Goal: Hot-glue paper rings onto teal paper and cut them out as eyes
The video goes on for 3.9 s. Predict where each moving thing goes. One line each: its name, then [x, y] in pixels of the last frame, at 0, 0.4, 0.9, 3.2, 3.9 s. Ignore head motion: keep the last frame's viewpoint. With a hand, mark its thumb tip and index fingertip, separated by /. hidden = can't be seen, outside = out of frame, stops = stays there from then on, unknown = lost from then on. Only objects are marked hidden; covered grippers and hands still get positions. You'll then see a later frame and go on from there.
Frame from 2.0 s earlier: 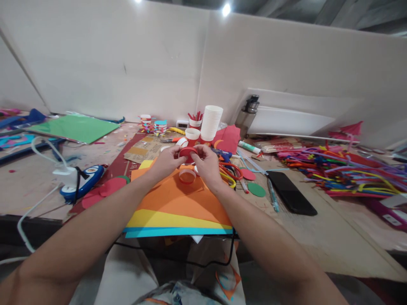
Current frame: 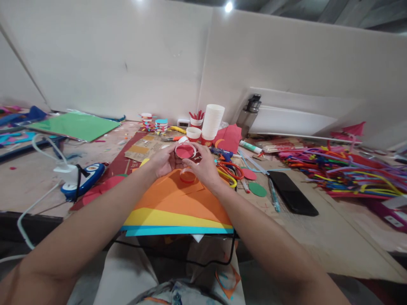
red paper circle: [185, 152] [184, 153] [183, 155] [166, 173] [166, 173]
yellow and red handled scissors: [228, 174] [228, 174] [228, 174] [228, 174] [219, 170]
red and white paper cup band: hidden hidden hidden [178, 148] [172, 137]
white paper cup bottom: [186, 151] [185, 153] [187, 155] [201, 169] [201, 169]
left hand: [178, 143]/[189, 146] [184, 146]/[188, 147] [184, 147]/[187, 149] [186, 159]/[186, 142] [174, 138]/[171, 132]

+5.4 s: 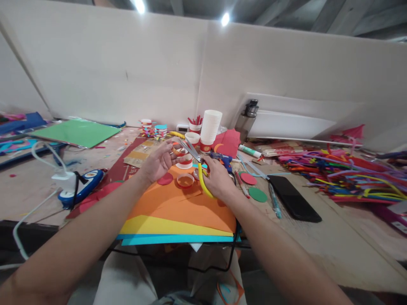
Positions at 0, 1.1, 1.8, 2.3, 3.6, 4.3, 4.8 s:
yellow and red handled scissors: [201, 164] [206, 161] [207, 160] [208, 160] [207, 160] [199, 166] [198, 167]
red and white paper cup band: [176, 148] [170, 150] [165, 144] [161, 137] [162, 139] [177, 150] [178, 153]
left hand: [174, 144]/[177, 141] [167, 140]/[170, 140] [168, 152]/[167, 137] [160, 144]/[163, 135] [168, 144]/[160, 136] [184, 160]/[178, 142] [180, 153]/[176, 143]
right hand: [196, 171]/[198, 159] [200, 169]/[202, 157] [201, 167]/[203, 156] [205, 165]/[203, 155] [202, 167]/[202, 157] [194, 172]/[195, 162] [193, 173]/[193, 164]

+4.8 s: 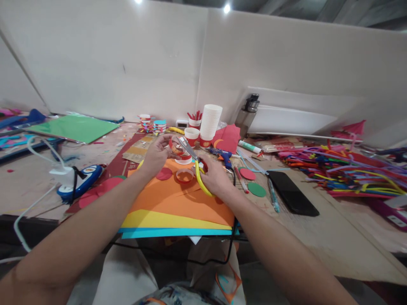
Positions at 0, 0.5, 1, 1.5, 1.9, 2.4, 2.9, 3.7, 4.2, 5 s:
red and white paper cup band: [177, 148] [168, 145] [169, 150] [171, 150] [171, 150] [170, 151] [168, 149] stops
left hand: [180, 148]/[176, 138] [176, 141]/[170, 142] [180, 146]/[175, 150] [181, 148]/[175, 148] [181, 146]/[173, 147] [180, 145]/[174, 149] [177, 142]/[171, 144] [179, 147]/[174, 152] [179, 146]/[175, 148] [177, 142]/[171, 144]

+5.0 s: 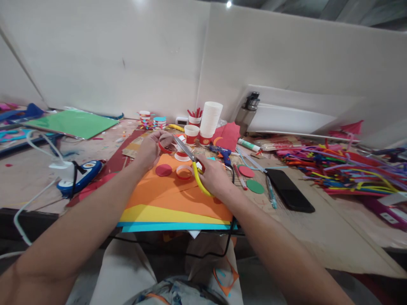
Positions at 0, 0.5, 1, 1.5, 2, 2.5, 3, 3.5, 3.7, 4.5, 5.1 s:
left hand: [178, 138]/[171, 141] [182, 147]/[177, 147] [176, 138]/[171, 141] [181, 146]/[175, 147] [176, 139]/[173, 141] [179, 147]/[175, 147] [180, 146]/[175, 148] [178, 144]/[172, 142] [182, 148]/[175, 146] [180, 146]/[175, 146] [179, 144]/[174, 146]

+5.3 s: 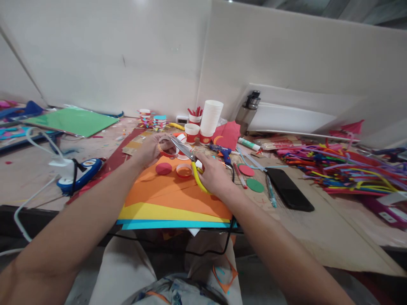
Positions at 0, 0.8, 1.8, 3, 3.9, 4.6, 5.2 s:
yellow and red handled scissors: [195, 160] [194, 161] [197, 168] [180, 187] stops
red and white paper cup band: [167, 146] [165, 148] [159, 142] [161, 145] [161, 150] [163, 158] [169, 157]
thin paper cup ring: [184, 170] [184, 170] [184, 170] hidden [182, 143] [186, 153] hidden
left hand: [180, 144]/[174, 144] [179, 147]/[175, 151] [162, 142]/[162, 137] [167, 143]/[165, 144] [179, 142]/[176, 148] [184, 159]/[181, 152] [186, 156]/[180, 154]
right hand: [194, 167]/[192, 157] [192, 167]/[192, 161] [192, 176]/[194, 171] [169, 166]/[172, 171] [184, 153]/[179, 154] [189, 147]/[187, 150] [190, 143]/[189, 150]

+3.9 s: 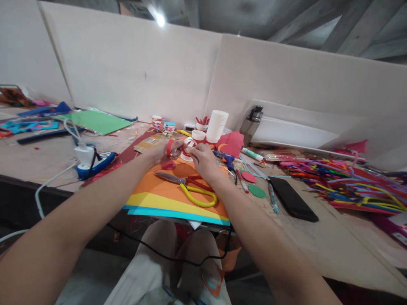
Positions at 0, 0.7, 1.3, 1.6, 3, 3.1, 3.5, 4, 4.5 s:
red and white paper cup band: [170, 148] [172, 155] [177, 155] [179, 153] [182, 143] [183, 143] [178, 147] [176, 146] hidden
thin paper cup ring: [189, 146] [192, 155] hidden hidden hidden hidden hidden hidden hidden
left hand: [187, 143]/[184, 149] [191, 157]/[188, 152] [193, 155]/[187, 153] [186, 152]/[179, 153] [187, 146]/[185, 145] [187, 148]/[185, 145] [183, 151]/[184, 149] [178, 151]/[180, 151] [187, 154]/[187, 155]
right hand: [191, 154]/[186, 155] [196, 148]/[194, 152] [197, 144]/[196, 151] [198, 144]/[198, 152] [203, 148]/[201, 152] [202, 148]/[201, 152] [194, 154]/[193, 157] [194, 162]/[190, 162] [191, 165]/[188, 168]

